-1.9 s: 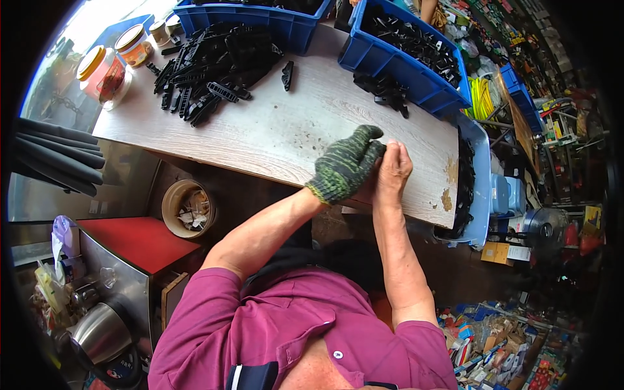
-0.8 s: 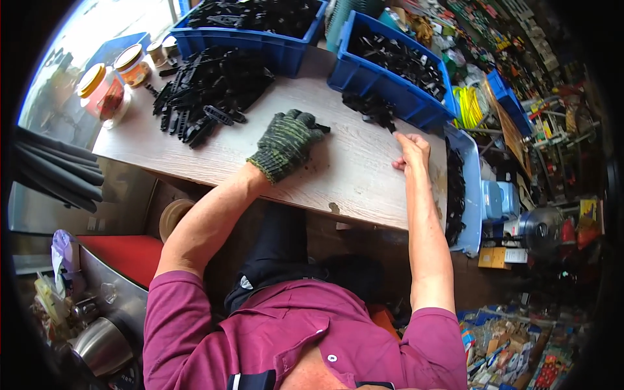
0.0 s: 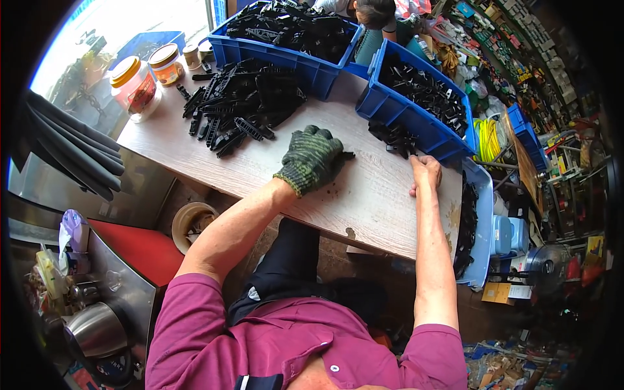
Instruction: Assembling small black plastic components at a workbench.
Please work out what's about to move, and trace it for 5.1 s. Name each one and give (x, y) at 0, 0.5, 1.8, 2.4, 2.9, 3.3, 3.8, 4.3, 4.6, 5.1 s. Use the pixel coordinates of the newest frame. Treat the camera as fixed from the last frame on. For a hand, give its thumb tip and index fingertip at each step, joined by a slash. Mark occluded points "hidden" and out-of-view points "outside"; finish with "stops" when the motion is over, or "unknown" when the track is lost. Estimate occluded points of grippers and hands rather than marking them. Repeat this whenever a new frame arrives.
long black plastic part: (346, 156) (349, 156) (353, 166) (374, 193) stops
small black plastic clip: (411, 154) (411, 161) (385, 189) (384, 191) (389, 191) stops
left hand: (343, 155)/(335, 152) (346, 155)/(345, 142) (342, 167)/(342, 159) (367, 189)/(370, 179) (367, 187)/(371, 177) (386, 195)/(385, 181) (263, 140)/(274, 125) (274, 142)/(285, 134) (292, 170)/(299, 159) (283, 153)/(294, 141)
right hand: (412, 155)/(416, 161) (413, 159)/(408, 170) (394, 182)/(385, 195) (394, 185)/(386, 197) (398, 187)/(388, 200) (399, 188)/(395, 204) (396, 186)/(389, 200) stops

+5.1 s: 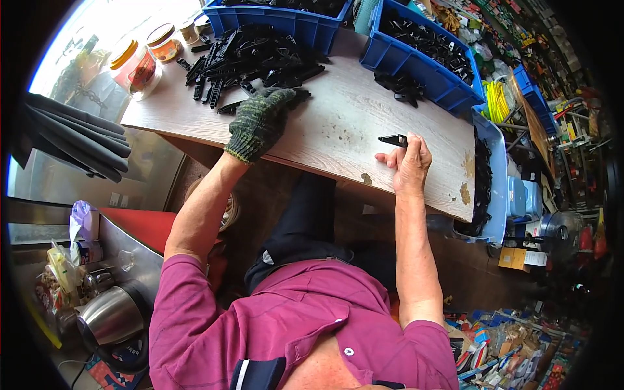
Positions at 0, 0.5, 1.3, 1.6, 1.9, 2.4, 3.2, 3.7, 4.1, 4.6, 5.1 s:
long black plastic part: (300, 96) (302, 104) (354, 122) (355, 122) (355, 119) (339, 122) (362, 134) (378, 142) (388, 146) stops
small black plastic clip: hidden hidden hidden (411, 101) (418, 112) (406, 121) (385, 140) (400, 140) (396, 145) stops
left hand: (292, 105)/(302, 92) (303, 110)/(299, 101) (345, 126)/(344, 118) (346, 125)/(347, 111) (346, 120)/(349, 102) (375, 143)/(382, 130) (366, 130)/(359, 115) (367, 144)/(368, 133) (381, 150)/(382, 137) (382, 140)/(385, 130) (350, 120)/(341, 103)
right hand: (412, 132)/(405, 145) (416, 134)/(408, 144) (420, 110)/(425, 114) (408, 103)/(414, 103) (417, 109)/(416, 116) (384, 136)/(381, 150) (394, 132)/(390, 146) (411, 134)/(402, 149) (407, 137)/(398, 152) stops

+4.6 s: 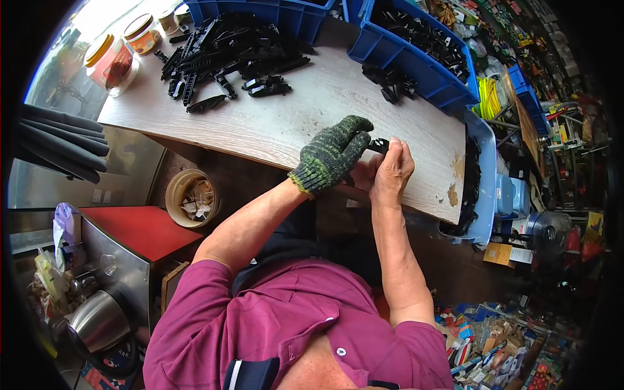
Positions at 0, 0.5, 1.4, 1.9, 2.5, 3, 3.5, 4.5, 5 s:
long black plastic part: (270, 91) (270, 91) (328, 108) (328, 109) (319, 114) (319, 114) (327, 111) (432, 135) (466, 148)
left hand: (366, 139)/(370, 127) (331, 116)/(323, 97) (316, 123)/(329, 107) (326, 122)/(330, 107) (379, 136)/(376, 122) (377, 132)/(388, 116) (324, 118)/(325, 102) (382, 143)/(383, 127) (358, 133)/(364, 121)
right hand: (394, 140)/(386, 150) (396, 137)/(388, 149) (402, 100)/(403, 110) (395, 101)/(396, 110) (388, 119)/(386, 128) (398, 116)/(385, 126) (399, 123)/(388, 140) (400, 133)/(392, 145) (480, 148)/(470, 156)

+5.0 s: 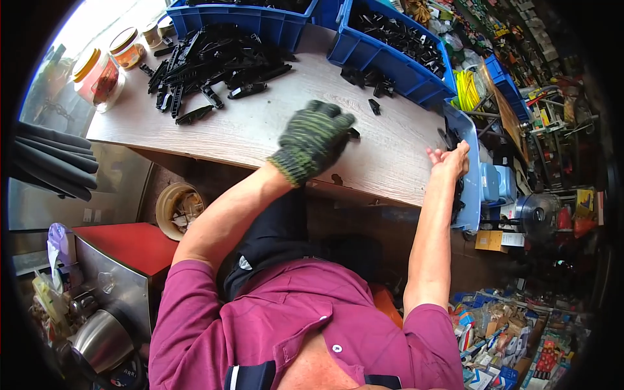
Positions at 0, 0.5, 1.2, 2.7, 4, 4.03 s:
small black plastic clip: (353, 134) (358, 130) hidden (370, 135) stops
long black plastic part: (248, 91) (248, 91) (248, 91) (346, 104) (356, 144) (355, 143)
left hand: (341, 134)/(345, 122) (354, 127)/(355, 115) (347, 126)/(344, 124) (338, 109)/(334, 102) (213, 111)/(209, 97) (209, 112)/(205, 102)
right hand: (460, 137)/(451, 146) (363, 132)/(360, 132) (359, 128)/(354, 134) (378, 130)/(370, 141) stops

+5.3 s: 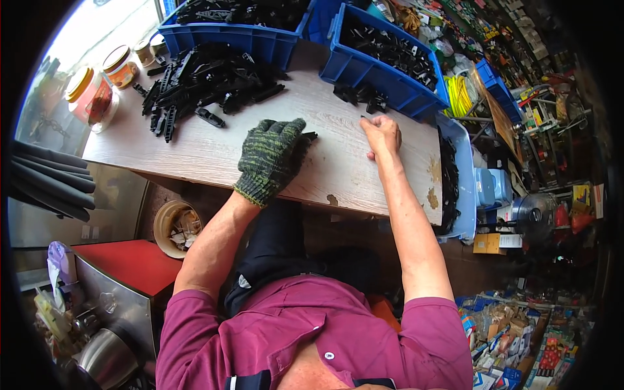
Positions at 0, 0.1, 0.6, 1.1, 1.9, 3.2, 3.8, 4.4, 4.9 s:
long black plastic part: (308, 137) (310, 137) (298, 140) (308, 138) (346, 159) hidden hidden hidden hidden
small black plastic clip: (364, 119) (366, 120) (356, 133) (343, 150) (354, 157) hidden hidden hidden hidden
long black plastic part: (211, 118) (211, 118) (211, 118) (211, 118) (211, 118) (292, 132) (301, 135) (303, 137) (286, 135)
small black plastic clip: hidden hidden hidden hidden hidden hidden (379, 109) (374, 140) (343, 157)
left hand: (304, 141)/(301, 122) (310, 145)/(308, 124) (332, 161)/(328, 150) (302, 146)/(298, 136) (334, 149)/(334, 140) (281, 139)/(291, 124) (298, 137)/(298, 125) (305, 136)/(308, 122) (337, 158)/(343, 143)
right hand: (361, 120)/(370, 125) (363, 120)/(369, 128) (340, 143)/(338, 155) (353, 141)/(346, 153) (357, 151)/(352, 164) (435, 136)/(432, 140) (374, 111)/(383, 109) (376, 136)/(377, 145) (348, 154)/(340, 164)

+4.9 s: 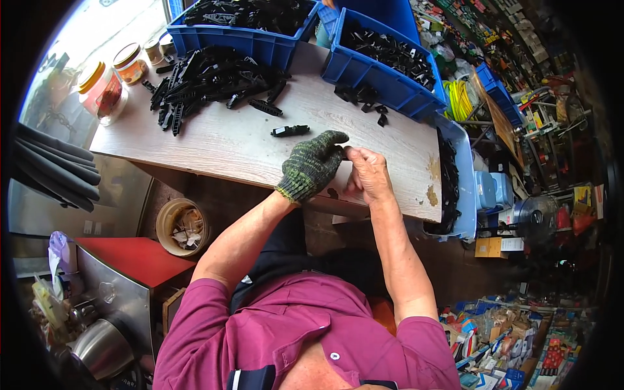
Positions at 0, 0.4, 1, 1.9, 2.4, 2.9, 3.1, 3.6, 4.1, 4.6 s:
long black plastic part: (291, 131) (291, 131) (352, 164) (374, 157) hidden hidden hidden hidden hidden hidden
small black plastic clip: (344, 152) (345, 156) (362, 156) (384, 157) hidden hidden hidden hidden hidden hidden
long black plastic part: (265, 107) (265, 107) (265, 107) (265, 107) (283, 114) (304, 127) (308, 125) (300, 126) (309, 127) (352, 153)
small black plastic clip: (382, 120) (382, 120) (382, 120) (382, 120) (382, 120) (380, 120) (386, 121) (354, 136) (353, 144) (359, 142)
left hand: (338, 153)/(344, 139) (328, 142)/(322, 128) (341, 165)/(343, 156) (309, 129)/(310, 115) (276, 116)/(273, 106) (297, 133)/(289, 127) (300, 127)/(297, 112) (346, 151)/(342, 144) (300, 136)/(295, 128) (340, 156)/(341, 145)
right hand: (349, 149)/(341, 159) (351, 149)/(345, 156) (372, 148)/(364, 162) (394, 148)/(386, 162) (418, 129)/(414, 140) (377, 114)/(385, 125) (384, 117)/(386, 128) (352, 137)/(348, 146) (360, 138)/(352, 149) (369, 141)/(360, 153)

